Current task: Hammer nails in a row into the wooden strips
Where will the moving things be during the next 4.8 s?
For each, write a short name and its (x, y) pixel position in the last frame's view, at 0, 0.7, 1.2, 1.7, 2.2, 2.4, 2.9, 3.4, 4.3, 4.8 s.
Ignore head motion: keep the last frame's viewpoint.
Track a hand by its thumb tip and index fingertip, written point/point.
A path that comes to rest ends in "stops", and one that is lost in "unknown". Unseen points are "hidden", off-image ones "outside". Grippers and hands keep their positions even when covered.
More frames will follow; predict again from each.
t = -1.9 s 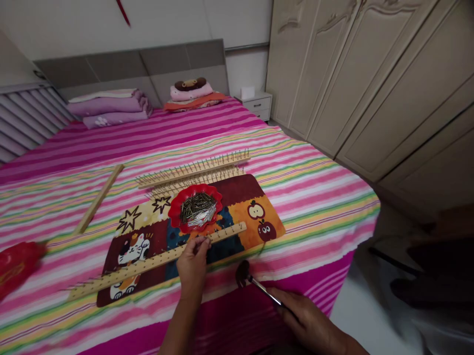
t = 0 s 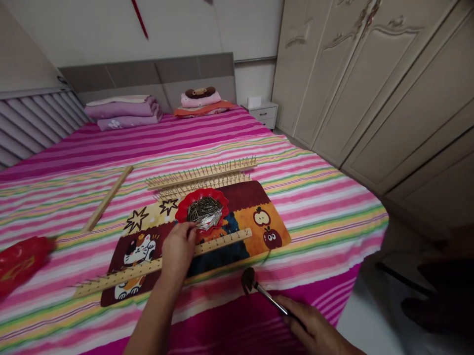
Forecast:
claw hammer: (268, 296) (267, 295) (265, 295) (264, 296) (265, 297) (264, 298) (263, 298) (259, 282) (252, 285) (264, 297)
metal nail: hidden hidden (200, 218) (201, 240) (202, 245) (205, 246) (205, 244) (207, 246) (207, 247) hidden
left hand: (194, 230)/(197, 228) (208, 222)/(209, 225) (202, 218)/(200, 220) (199, 243)/(199, 237) (205, 249)/(200, 245) (207, 246)/(202, 248) (208, 246)/(206, 247) (208, 249)/(210, 251) (209, 249)/(211, 250) (205, 222)/(207, 223)
right hand: (286, 316)/(268, 297) (285, 315)/(267, 299) (285, 316)/(267, 300) (282, 318)/(265, 299) (284, 318)/(265, 300) (287, 320)/(266, 299) (287, 322)/(266, 300) (274, 302)/(257, 278) (271, 307)/(253, 284) (282, 317)/(265, 298)

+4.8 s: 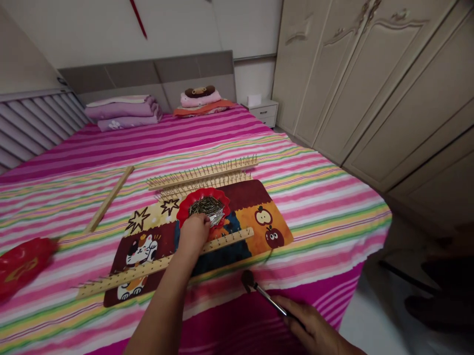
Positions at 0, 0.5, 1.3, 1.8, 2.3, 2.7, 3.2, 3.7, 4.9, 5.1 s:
claw hammer: (267, 297) (267, 295) (267, 297) (266, 297) (266, 297) (242, 275) (236, 271) (266, 305) stops
metal nail: hidden hidden hidden hidden hidden hidden hidden hidden (176, 249) (187, 254)
left hand: (207, 222)/(209, 222) (209, 221)/(211, 223) (198, 242)/(195, 241) (201, 248)/(197, 249) (202, 249)/(201, 248) (201, 251)/(204, 251) (200, 252)/(204, 251) (204, 224)/(208, 223) (181, 249)/(176, 246) (189, 255)/(185, 255)
right hand: (286, 316)/(268, 297) (286, 314)/(268, 295) (284, 315)/(266, 298) (285, 318)/(266, 297) (285, 318)/(267, 299) (259, 296)/(243, 273) (256, 293)/(238, 272) (287, 327)/(267, 307) (284, 327)/(266, 309) (283, 327)/(266, 308)

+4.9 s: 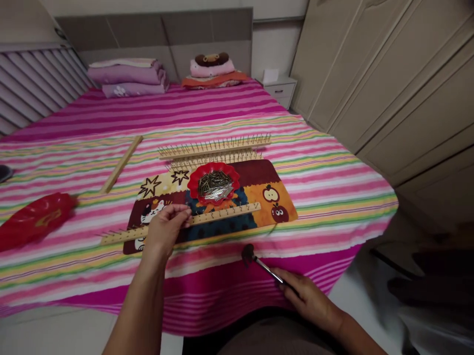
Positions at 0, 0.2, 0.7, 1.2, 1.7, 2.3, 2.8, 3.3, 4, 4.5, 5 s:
claw hammer: (265, 267) (265, 267) (266, 268) (247, 242) (230, 232) (263, 262) (263, 261) (261, 264) (260, 264) (261, 266) (254, 256)
metal nail: (190, 210) (198, 217) (202, 216) (202, 217) (202, 217) hidden hidden hidden hidden hidden hidden
metal nail: hidden hidden hidden hidden hidden hidden hidden (184, 214) (189, 219) (193, 218) (195, 218)
left hand: (194, 210)/(188, 208) (201, 218)/(196, 218) (204, 216)/(201, 217) (204, 219)/(205, 218) (203, 220)/(206, 219) (216, 193)/(220, 195) (216, 192)/(218, 194) (184, 214)/(182, 210) (191, 220)/(188, 218) (195, 216)/(192, 218) (197, 219)/(197, 220)
right hand: (281, 283)/(266, 269) (280, 283)/(266, 269) (279, 283)/(266, 268) (259, 260)/(247, 242) (247, 251)/(233, 234) (280, 278)/(263, 261) (280, 277)/(263, 262) (277, 279)/(263, 266) (278, 281)/(264, 266) (277, 281)/(264, 266) (270, 276)/(257, 258)

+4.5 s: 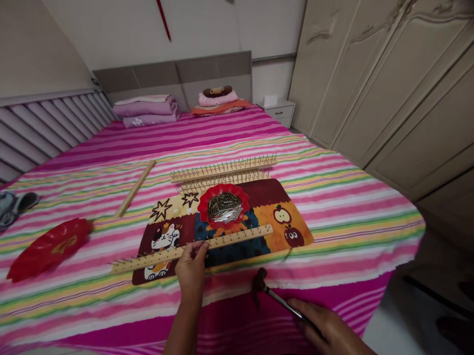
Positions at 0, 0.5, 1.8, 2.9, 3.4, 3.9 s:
claw hammer: (279, 300) (272, 289) hidden (277, 293) stops
metal nail: hidden hidden hidden (211, 220) (190, 247) (200, 244)
left hand: (207, 242)/(203, 244) (209, 245)/(209, 246) (212, 232)/(213, 229) (215, 223)/(209, 216) (193, 246)/(187, 245) (202, 245)/(201, 246)
right hand: (300, 320)/(283, 300) (292, 315)/(275, 290) unknown

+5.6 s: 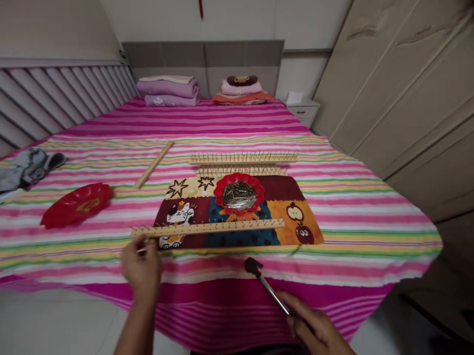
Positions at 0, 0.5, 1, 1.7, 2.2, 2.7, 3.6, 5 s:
claw hammer: (270, 289) (273, 298) (270, 298) (292, 283) (292, 282) (293, 282) (293, 282) (306, 250)
wooden strip partly studded with nails: (208, 228) (225, 228) (241, 228) (276, 220) stops
metal nail: hidden hidden hidden hidden hidden (244, 198) (260, 225) (261, 226)
right hand: (286, 314)/(269, 291) (293, 328)/(270, 308) (293, 329)/(269, 306) (309, 305)/(294, 283) unknown

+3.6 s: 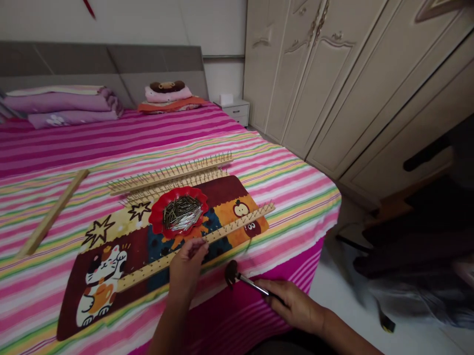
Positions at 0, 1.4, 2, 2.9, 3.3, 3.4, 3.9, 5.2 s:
claw hammer: (250, 283) (247, 251) (248, 265) (254, 278) stops
metal nail: hidden hidden hidden hidden (179, 222) (179, 223) (192, 240) (205, 239)
left hand: (210, 243)/(206, 241) (211, 239)/(215, 238) (213, 240)/(216, 238) (185, 223)/(185, 227) (185, 222)/(181, 222) (185, 225)/(180, 221) (193, 242)/(191, 236) (206, 240)/(207, 240)
right hand: (268, 298)/(251, 286) (262, 268)/(248, 251) (268, 285)/(252, 267) (271, 294)/(255, 279) (271, 293)/(255, 278) (271, 293)/(255, 278) stops

